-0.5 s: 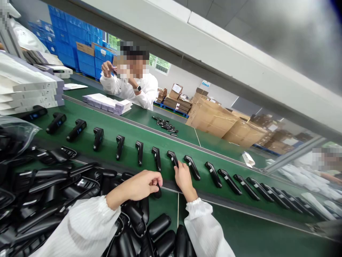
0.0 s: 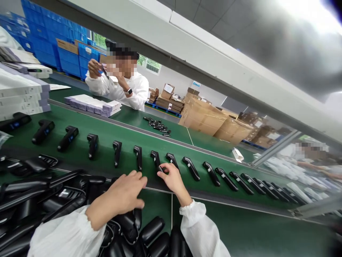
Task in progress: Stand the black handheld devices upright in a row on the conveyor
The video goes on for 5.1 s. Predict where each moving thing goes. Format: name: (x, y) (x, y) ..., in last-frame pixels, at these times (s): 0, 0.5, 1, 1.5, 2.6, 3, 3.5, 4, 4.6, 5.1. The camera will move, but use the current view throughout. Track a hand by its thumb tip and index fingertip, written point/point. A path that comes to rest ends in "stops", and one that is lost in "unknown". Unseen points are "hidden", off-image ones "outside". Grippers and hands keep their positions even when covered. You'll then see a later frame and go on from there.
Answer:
black handheld thermometer: (191, 168) (191, 168) (201, 166) (272, 185) stops
black handheld thermometer: (138, 157) (138, 157) (138, 157) (138, 157) (138, 157) (138, 157) (138, 157) (138, 157) (202, 166) (231, 174)
black battery cover: hidden (145, 202) (155, 199) (164, 187) (156, 184) (160, 175) (181, 175) hidden hidden hidden
black battery cover: hidden hidden hidden hidden (147, 176) (150, 169) (152, 173) (154, 181) (164, 202) (174, 244)
left hand: (141, 201)/(144, 190) (146, 202)/(148, 192) (152, 198)/(157, 196) (163, 185)/(164, 180) (156, 177)/(155, 175) (152, 168)/(146, 170) (155, 176)/(156, 172) (162, 182)/(162, 177) (169, 208)/(169, 206) (178, 230)/(177, 228)
right hand: (158, 174)/(158, 169) (167, 162)/(171, 158) (199, 168)/(199, 163) (177, 181)/(174, 172) (164, 170)/(163, 166) (158, 177)/(161, 170) (178, 173)/(177, 172) (180, 171)/(180, 166) (198, 168)/(199, 161) (200, 194)/(195, 185)

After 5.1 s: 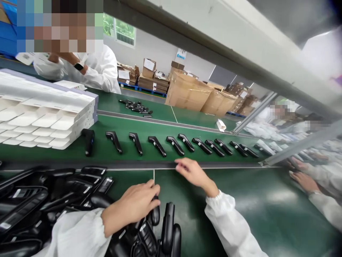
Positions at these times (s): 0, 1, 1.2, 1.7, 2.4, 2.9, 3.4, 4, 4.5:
black battery cover: hidden (167, 197) (167, 197) (172, 189) (169, 169) (186, 149) hidden hidden hidden
black battery cover: hidden (172, 209) (172, 209) (172, 209) (172, 209) (177, 205) (177, 174) hidden hidden
left hand: (158, 201)/(158, 199) (177, 244)/(176, 235) (172, 224)/(171, 217) (164, 194)/(168, 188) (167, 165)/(161, 172) (172, 209)/(176, 196) (172, 172)/(167, 175) (146, 192)/(151, 191) (155, 188)/(156, 184)
right hand: (179, 167)/(175, 160) (182, 184)/(180, 171) (184, 180)/(180, 172) (184, 153)/(184, 145) (181, 146)/(183, 140) (182, 151)/(182, 148) (184, 147)/(186, 143) (182, 151)/(180, 145) (180, 150)/(180, 145)

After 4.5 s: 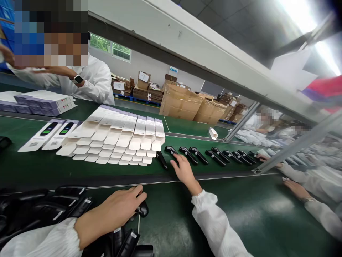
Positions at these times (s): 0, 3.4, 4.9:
left hand: (142, 206)/(144, 202) (19, 241)/(46, 206) unknown
right hand: (172, 161)/(171, 155) outside (125, 162)/(127, 154)

